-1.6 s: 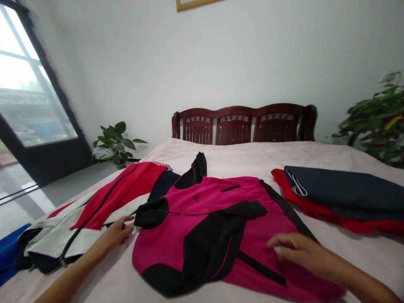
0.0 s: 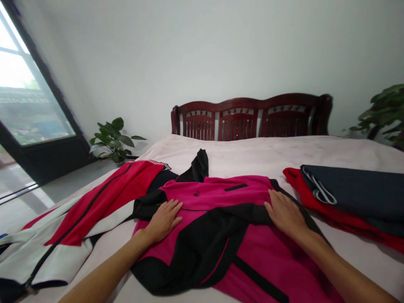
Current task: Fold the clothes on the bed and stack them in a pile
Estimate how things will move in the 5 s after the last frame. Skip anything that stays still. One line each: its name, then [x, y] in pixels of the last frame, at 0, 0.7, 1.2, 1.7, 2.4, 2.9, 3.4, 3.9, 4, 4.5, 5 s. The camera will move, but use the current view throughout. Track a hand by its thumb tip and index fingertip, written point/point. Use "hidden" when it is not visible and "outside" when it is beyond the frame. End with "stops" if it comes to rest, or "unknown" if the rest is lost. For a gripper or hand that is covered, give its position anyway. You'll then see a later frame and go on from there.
right hand: [268, 200]/[269, 191] [277, 221]/[273, 210] stops

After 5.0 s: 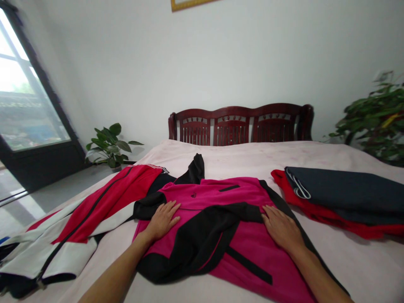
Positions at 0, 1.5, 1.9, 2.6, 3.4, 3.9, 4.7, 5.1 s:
pink and black track jacket: [221, 226] [221, 226] [220, 224] [219, 232] [221, 224] [220, 224] [218, 218] [218, 220]
left hand: [179, 217]/[181, 205] [177, 218]/[180, 205] [136, 247]/[150, 242] [131, 276]/[146, 260] [158, 236]/[163, 239] [171, 250]/[175, 230] [153, 231]/[153, 230] [164, 221]/[163, 221]
right hand: [265, 214]/[262, 207] [265, 214]/[263, 207] [293, 284]/[273, 260] [313, 297]/[285, 282] [252, 181]/[249, 176] outside/[294, 278] [285, 231]/[276, 224] [268, 233]/[262, 219]

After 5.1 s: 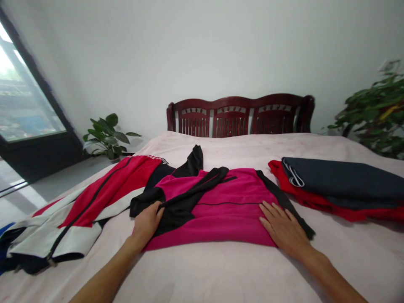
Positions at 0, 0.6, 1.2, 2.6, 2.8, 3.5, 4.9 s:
left hand: [164, 208]/[163, 208] [190, 240]/[199, 234] [191, 249]/[202, 229] [151, 224]/[154, 212] [150, 223]/[158, 217] [194, 260]/[207, 256] [188, 219]/[190, 210]
right hand: [263, 218]/[258, 206] [238, 199]/[233, 193] [222, 177]/[215, 176] [294, 236]/[280, 226] [296, 237]/[280, 226] [306, 234]/[284, 214] [305, 201]/[306, 196]

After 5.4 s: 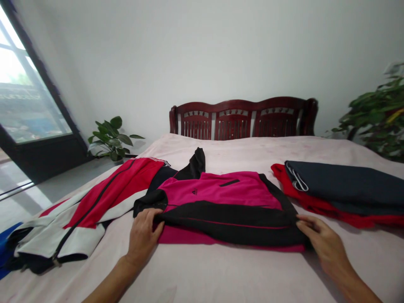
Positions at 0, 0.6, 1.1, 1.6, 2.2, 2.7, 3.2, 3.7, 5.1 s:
left hand: [162, 220]/[162, 212] [143, 236]/[157, 229] [211, 230]/[217, 215] [182, 241]/[184, 233] [169, 244]/[174, 240] [172, 243]/[168, 245] [197, 205]/[199, 201] [198, 202]/[197, 205] [212, 226]/[215, 210]
right hand: [298, 220]/[299, 216] [305, 225]/[298, 218] [245, 229]/[242, 213] [230, 203]/[226, 203] [198, 203]/[199, 204] [205, 193]/[206, 197] [247, 209]/[246, 204] [277, 214]/[283, 210] [250, 225]/[251, 211]

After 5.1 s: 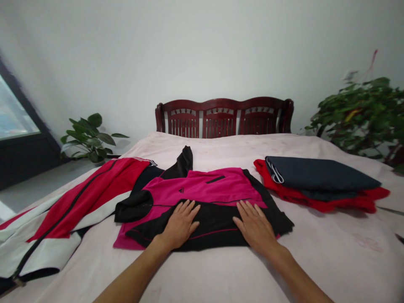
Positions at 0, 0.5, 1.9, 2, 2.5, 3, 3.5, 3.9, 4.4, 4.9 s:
left hand: [198, 223]/[201, 207] [175, 220]/[178, 204] [171, 216]/[175, 205] stops
right hand: [233, 219]/[235, 205] [257, 214]/[255, 202] stops

